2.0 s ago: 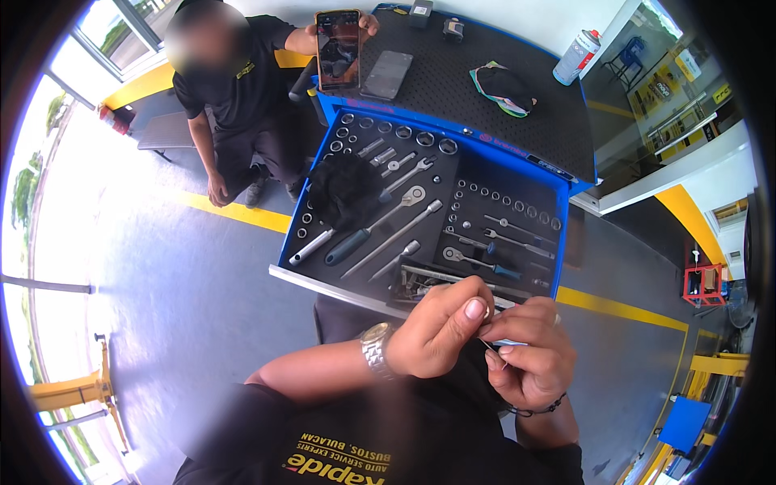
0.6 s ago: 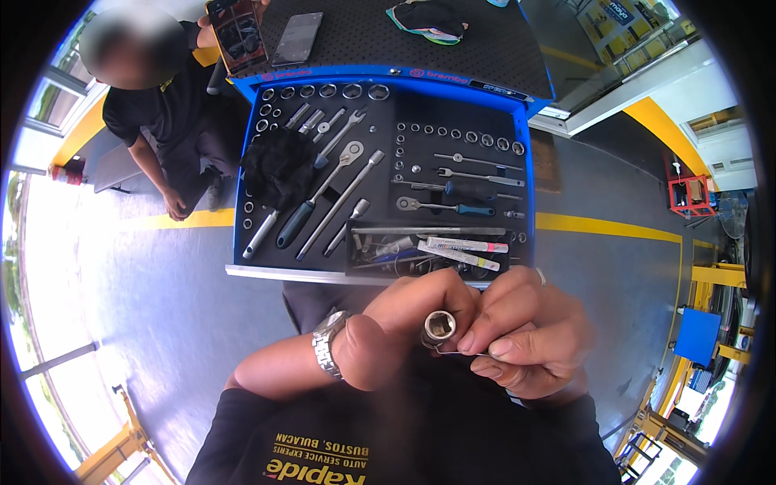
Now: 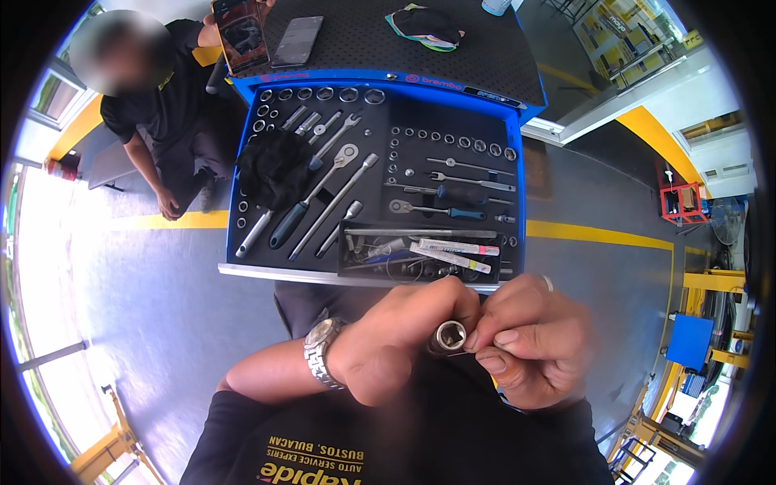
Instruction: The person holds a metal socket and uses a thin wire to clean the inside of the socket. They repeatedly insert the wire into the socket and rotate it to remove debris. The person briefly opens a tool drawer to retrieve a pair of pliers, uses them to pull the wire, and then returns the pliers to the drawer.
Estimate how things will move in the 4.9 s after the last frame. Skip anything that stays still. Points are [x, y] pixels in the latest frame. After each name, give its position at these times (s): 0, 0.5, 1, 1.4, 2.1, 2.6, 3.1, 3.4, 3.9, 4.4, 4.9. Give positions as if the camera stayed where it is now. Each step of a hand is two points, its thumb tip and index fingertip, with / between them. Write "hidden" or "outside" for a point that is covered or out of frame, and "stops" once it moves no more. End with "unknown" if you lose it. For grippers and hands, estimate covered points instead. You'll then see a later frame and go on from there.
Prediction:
metal socket: [449, 337] [437, 321] [414, 337] [379, 356] [403, 290] [422, 300] [451, 307] [432, 287] [407, 261] [395, 274] [390, 312]
thin wire: [468, 353] [446, 360] [424, 366] [407, 370] [453, 319] [453, 327] [453, 321] [434, 308] [409, 290] [414, 311] [437, 322]
left hand: [346, 368]/[452, 332] [421, 336]/[444, 307] [393, 335]/[425, 315] [393, 403]/[364, 349] [271, 297]/[430, 249] [336, 258]/[464, 277] [436, 276]/[457, 311] [449, 269]/[465, 297] [395, 224]/[424, 254] [367, 231]/[413, 267] [341, 294]/[417, 290]
right hand: [472, 355]/[501, 343] [445, 340]/[470, 336] [415, 365]/[443, 383] [381, 386]/[428, 391] [450, 331]/[483, 316] [465, 339]/[473, 321] [469, 321]/[470, 313] [478, 313]/[465, 303] [426, 317]/[433, 321] [428, 323]/[431, 318] [459, 329]/[454, 317]

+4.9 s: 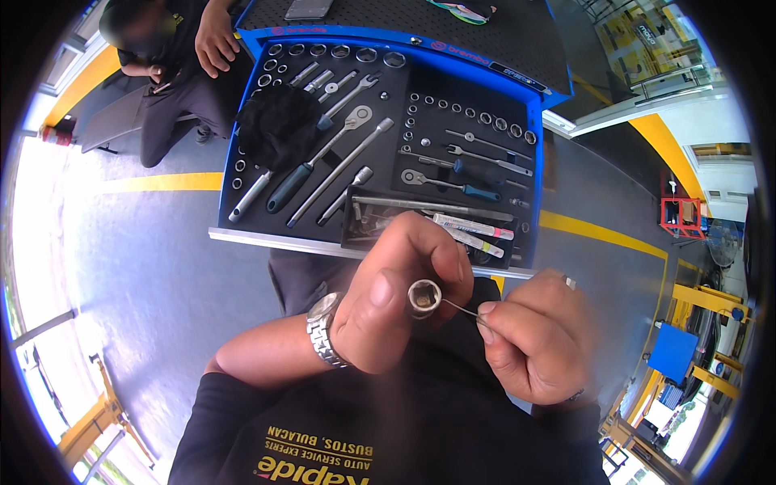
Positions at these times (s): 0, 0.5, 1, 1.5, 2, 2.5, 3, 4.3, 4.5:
metal socket: [423, 298] [352, 207] [321, 250] [322, 256] hidden hidden hidden hidden hidden
thin wire: [463, 309] [496, 143] [508, 50] [503, 60] stops
blue drawer of sockets and ratchets: [383, 153] [383, 153] [383, 153] [383, 153] [383, 153] [370, 109] [377, 93] stops
blue drawer of pliers: hidden hidden hidden hidden hidden [309, 150] [309, 150] [366, 168] [360, 172]
left hand: [371, 275]/[449, 273] [338, 166]/[356, 213] [314, 216]/[325, 250] [312, 225]/[326, 254] [312, 201]/[329, 225] [326, 187]/[341, 217] [332, 168]/[345, 196] [361, 188]/[367, 212] [344, 184]/[349, 202]
right hand: [488, 320]/[490, 306] [505, 152]/[506, 151] [515, 60]/[518, 61] [529, 120]/[533, 102] [466, 251]/[523, 221] [488, 166]/[528, 139] [473, 144]/[469, 152] [437, 198]/[432, 227] [427, 211]/[441, 228]

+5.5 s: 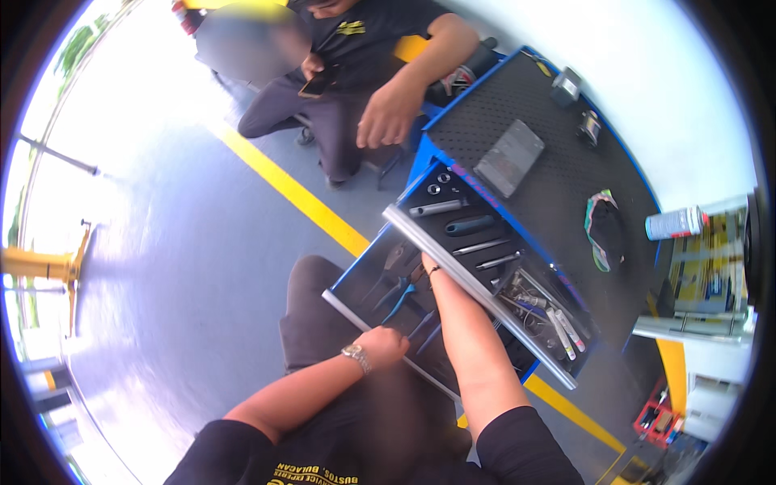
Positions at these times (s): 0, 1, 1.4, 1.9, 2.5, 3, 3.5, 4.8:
metal socket: hidden hidden hidden [440, 455] outside outside hidden outside
blue-handled needle-nose pliers: hidden hidden [450, 379] [472, 476] outside outside outside outside
left hand: [405, 339]/[393, 348] [397, 341]/[389, 347] [410, 312]/[405, 317] [425, 430]/[446, 457] outside outside outside outside
right hand: [431, 231]/[434, 230] [409, 251]/[407, 248] [443, 396]/[453, 380] outside outside outside outside outside

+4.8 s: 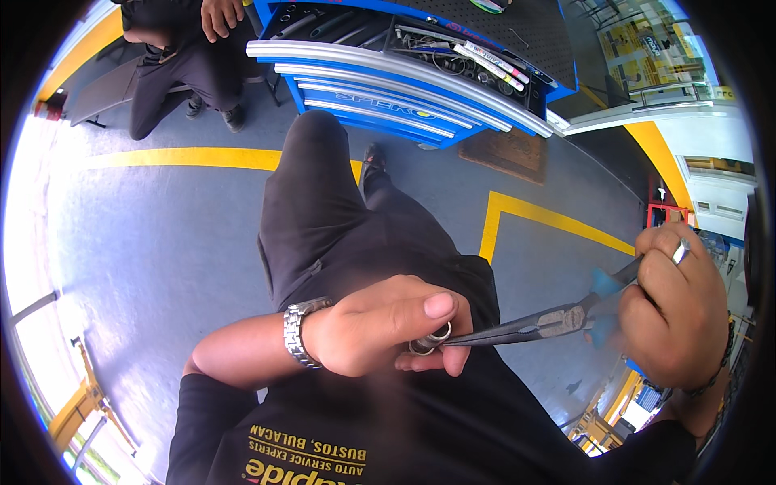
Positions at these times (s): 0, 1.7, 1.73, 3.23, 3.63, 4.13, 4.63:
blue-handled needle-nose pliers: [564, 320] [500, 207] [501, 207] [385, 134] [344, 96] [327, 87] [315, 101]
blue drawer of pliers: [390, 84] [390, 84] [390, 84] [361, 126] [344, 134] [343, 136] [335, 135]
left hand: [446, 294]/[443, 370] [346, 97]/[368, 109] [344, 94]/[365, 104] [323, 160]/[336, 167] [323, 175]/[335, 182] [321, 178]/[336, 187] [309, 168]/[310, 178]
right hand: [620, 333]/[646, 311] [509, 210]/[490, 229] [509, 212]/[490, 230] [402, 153]/[403, 143] [343, 124]/[349, 99] [319, 101]/[338, 77] [331, 103]/[319, 93]

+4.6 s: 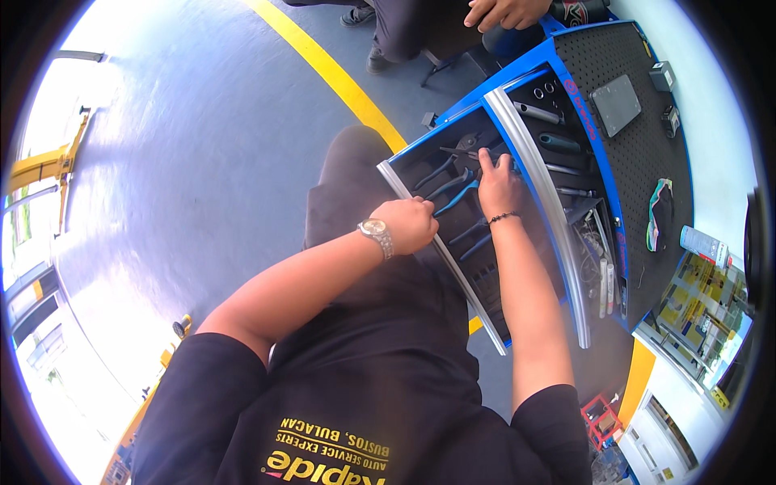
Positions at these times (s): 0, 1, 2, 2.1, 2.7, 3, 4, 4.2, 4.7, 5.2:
metal socket: hidden hidden hidden hidden hidden [450, 259] [533, 327] [571, 315] [562, 183] [670, 242]
thin wire: [643, 277] [643, 277] [643, 277] [643, 277] [643, 277] [643, 277] [643, 277] [651, 249] [659, 264] [671, 289]
blue drawer of sockets and ratchets: [567, 188] [567, 188] [567, 188] [567, 188] [567, 188] [567, 188] [567, 188] [567, 188] [589, 198] [635, 204]
blue drawer of pliers: [473, 218] [465, 218] [458, 224] [458, 223] [477, 227] [492, 236] hidden hidden hidden hidden
left hand: [430, 221]/[421, 223] [417, 226]/[411, 226] [413, 225]/[406, 225] [411, 225]/[405, 224] [408, 195]/[414, 196] [458, 215]/[463, 249] [555, 290]/[538, 321] [591, 271]/[584, 305] [581, 155]/[568, 178] [681, 233]/[669, 240]
right hand: [487, 172]/[486, 152] [447, 168]/[501, 149] [474, 149]/[498, 142] [471, 154]/[496, 136] [470, 147]/[474, 146] [472, 290]/[478, 289] [599, 299]/[587, 298] [648, 256]/[651, 255] [654, 280]/[651, 276] [658, 305]/[658, 296]

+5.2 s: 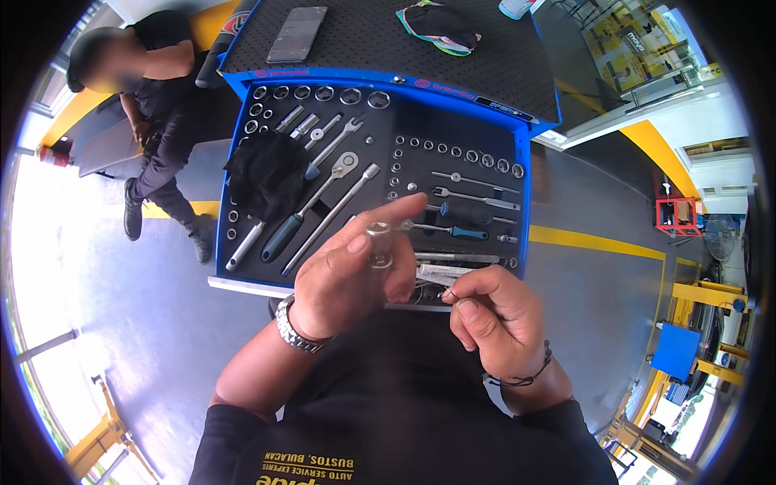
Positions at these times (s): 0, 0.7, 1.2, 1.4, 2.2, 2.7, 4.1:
metal socket: [380, 244] [415, 302] [430, 327] [426, 320] [435, 319] [425, 246] [401, 295]
thin wire: [446, 289] [444, 304] [441, 317] [440, 323] hidden hidden [439, 295]
left hand: [353, 242]/[418, 202] [406, 352]/[468, 221] [419, 331]/[477, 223] [413, 328]/[474, 216] [433, 326]/[479, 230] [426, 258]/[442, 219] [412, 333]/[424, 271]
right hand: [463, 306]/[451, 297] [447, 329]/[438, 317] [465, 331]/[450, 330] [470, 332]/[455, 332] [461, 330]/[454, 331] [443, 284]/[448, 277] [476, 304]/[465, 287]

